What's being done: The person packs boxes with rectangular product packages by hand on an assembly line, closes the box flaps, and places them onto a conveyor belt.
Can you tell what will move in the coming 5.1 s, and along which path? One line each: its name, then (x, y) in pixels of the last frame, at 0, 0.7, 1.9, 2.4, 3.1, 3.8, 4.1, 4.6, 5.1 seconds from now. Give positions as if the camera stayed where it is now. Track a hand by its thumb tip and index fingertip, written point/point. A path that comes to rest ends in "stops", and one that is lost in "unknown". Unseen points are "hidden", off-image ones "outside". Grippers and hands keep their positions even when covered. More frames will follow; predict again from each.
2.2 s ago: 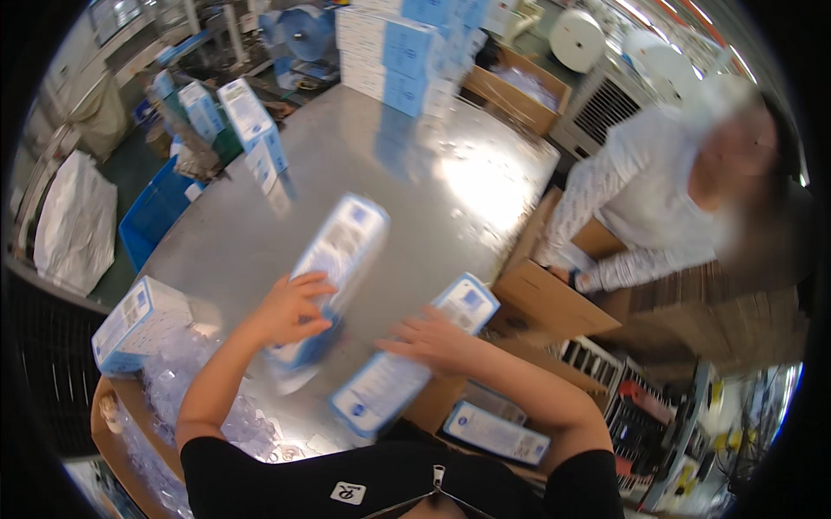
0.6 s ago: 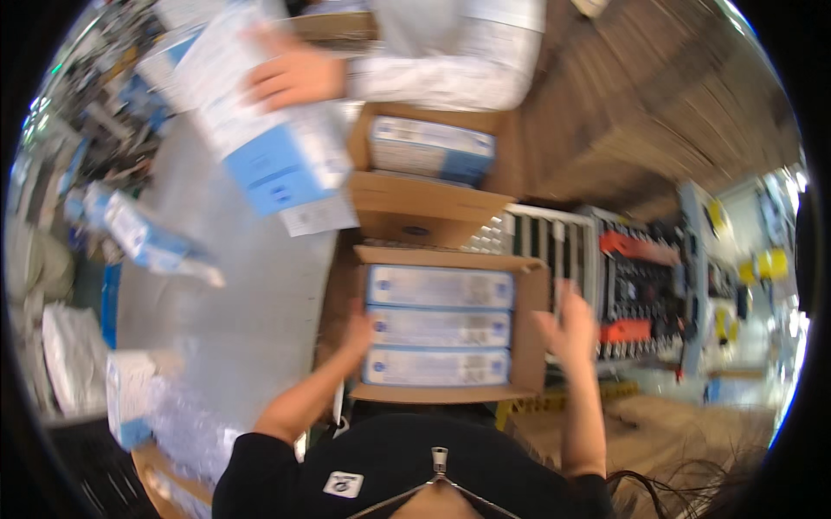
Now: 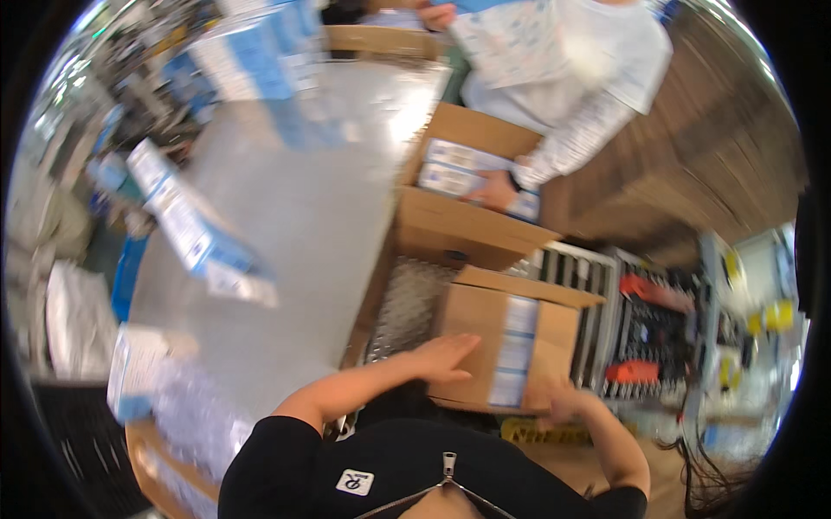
brown cardboard carton: (506, 344) (531, 338) (681, 354) (681, 354) hidden hidden hidden hidden hidden
brown cardboard carton: hidden hidden hidden outside (509, 413) (471, 368) (458, 354) (540, 361) (485, 360)
left hand: (466, 369)/(475, 338) (451, 323)/(431, 308) (464, 361)/(458, 360) (591, 415)/(582, 427) (422, 375)/(425, 352) (381, 422)/(402, 391) (404, 313)/(389, 256) (465, 371)/(472, 351) (426, 356)/(397, 320)
right hand: (539, 421)/(533, 382) (554, 337)/(574, 333) outside (553, 492)/(572, 487) (543, 394)/(568, 363) (447, 384)/(448, 374) (519, 303)/(542, 292) (617, 396)/(597, 383) (556, 395)/(564, 363)

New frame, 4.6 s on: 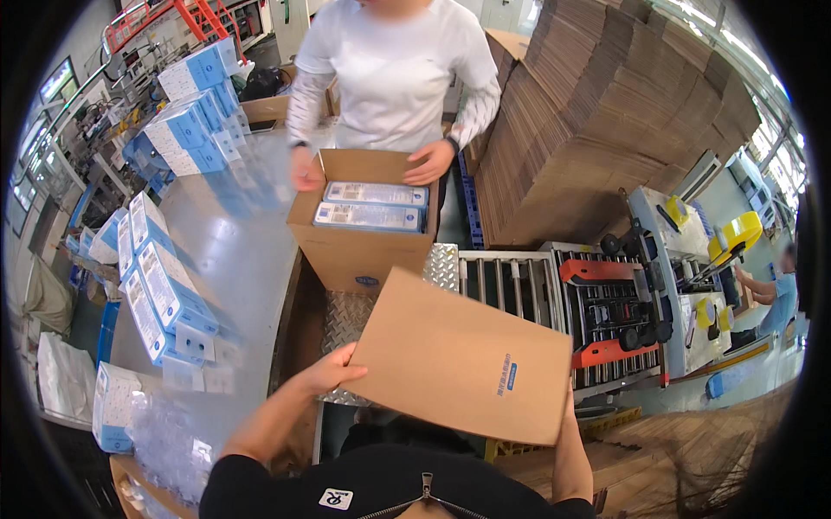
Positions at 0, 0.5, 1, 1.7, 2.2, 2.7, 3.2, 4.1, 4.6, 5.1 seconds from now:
brown cardboard carton: (461, 357) (401, 364) (376, 349) (362, 358) stops
blue and white product package: (175, 292) (175, 292) (161, 295) (215, 335) (523, 312) (391, 363) (383, 362) (383, 362) (383, 362) hidden
blue and white product package: (145, 318) (145, 318) (145, 318) (180, 328) (366, 338) (367, 393) (367, 393) (367, 393) hidden hidden
blue and white product package: hidden hidden (180, 212) (180, 212) (180, 212) (180, 212) (188, 227) (259, 354) (523, 326) (400, 353)
blue and white product package: hidden hidden (149, 252) (149, 252) (149, 252) (149, 252) (149, 252) (200, 312) (380, 404) (385, 417)
left hand: (369, 371)/(377, 354) (343, 368)/(315, 340) (187, 292)/(162, 274) (197, 356)/(179, 313) (345, 373)/(366, 329) (293, 340)/(298, 332) (194, 283)/(191, 287) (198, 326)/(181, 282) (388, 414)/(407, 390) (381, 398)/(388, 392)
right hand: (569, 376)/(546, 370) (483, 386)/(486, 354) (447, 345)/(450, 325) (245, 346)/(204, 339) (539, 320)/(521, 304) (405, 372)/(381, 358) (298, 306)/(286, 296) (302, 362)/(277, 314) (542, 374)/(525, 349) (418, 355)/(398, 341)

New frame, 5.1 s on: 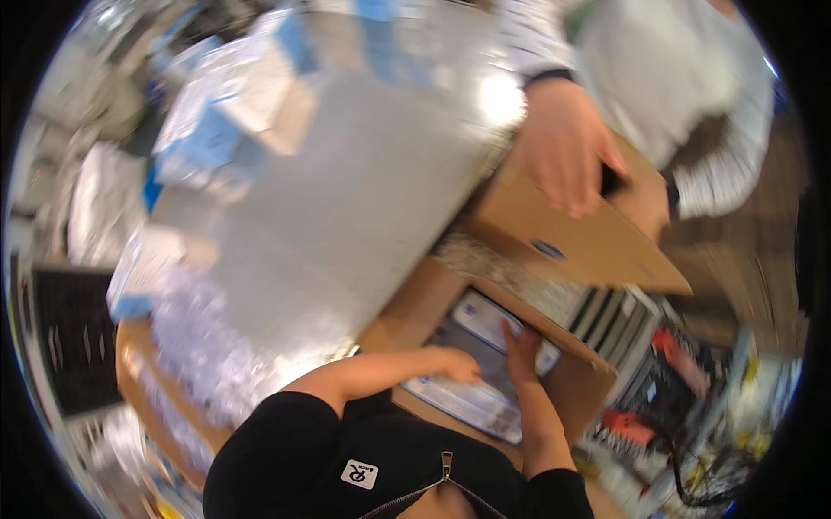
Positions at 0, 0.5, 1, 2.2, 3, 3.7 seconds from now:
blue and white product package: (461, 402) (475, 388) stops
blue and white product package: (196, 117) (196, 117) (196, 117) (239, 102) (301, 280) (303, 316)
blue and white product package: (175, 115) (175, 115) (175, 115) (175, 115) (232, 116) (190, 205)
left hand: (468, 380)/(474, 372) (189, 284)/(174, 269) (173, 283)/(163, 270) (233, 144)/(217, 112) (251, 134)/(245, 91) (194, 250)/(172, 208)
right hand: (517, 344)/(509, 322) (517, 342)/(520, 317) (468, 331)/(465, 312) (468, 329)/(472, 318) (342, 307)/(307, 257) (338, 312)/(286, 293)

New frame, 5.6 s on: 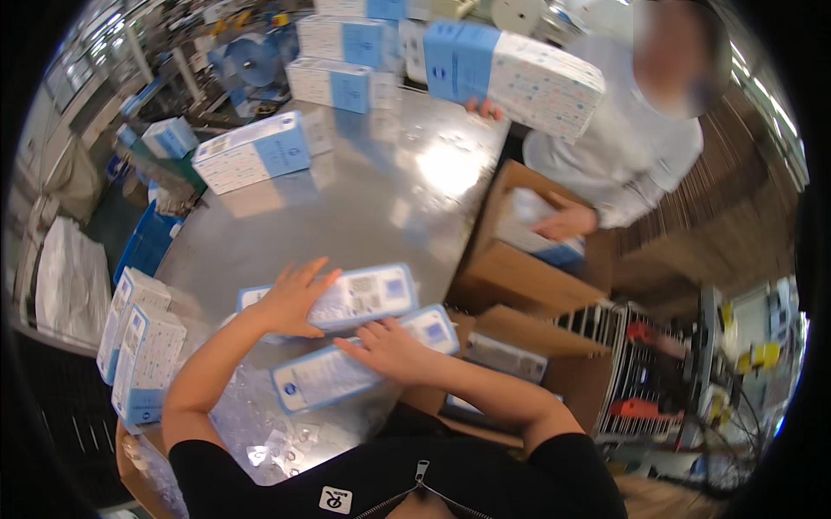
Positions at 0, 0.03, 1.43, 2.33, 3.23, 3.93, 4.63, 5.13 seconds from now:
brown cardboard carton: (519, 376) (519, 376) (525, 387) (587, 388) (675, 365) (671, 370) (689, 448) hidden
blue and white product package: (364, 359) (363, 360) (538, 356) hidden hidden hidden hidden hidden
blue and white product package: (331, 301) (335, 300) (518, 419) hidden hidden hidden hidden hidden
left hand: (314, 325)/(337, 281) (321, 324)/(342, 275) (444, 360)/(435, 344) (510, 369)/(514, 364) (581, 340)/(571, 319) (627, 352)/(619, 344) (542, 419)/(538, 418) (579, 335)/(582, 328)
right hand: (378, 363)/(344, 345) (376, 366)/(342, 348) (582, 387)/(613, 374) (546, 402)/(567, 360) (631, 346)/(644, 336) (576, 411)/(576, 409) outside (557, 481)/(585, 475)

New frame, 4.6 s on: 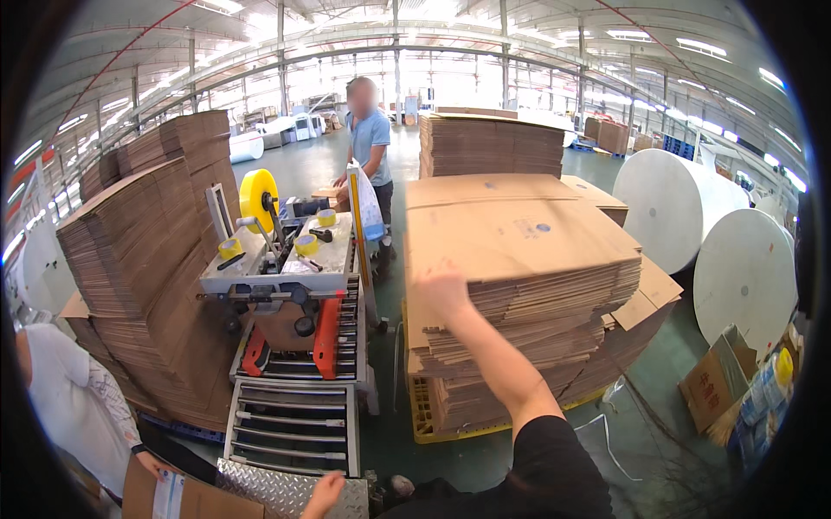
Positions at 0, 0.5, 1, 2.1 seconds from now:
brown cardboard carton: (513, 227) (267, 401) (256, 464) outside
left hand: (325, 478)/(328, 478) outside/(200, 512) outside outside
right hand: (407, 289)/(410, 285) (363, 484)/(346, 456) (274, 512)/(235, 497) outside

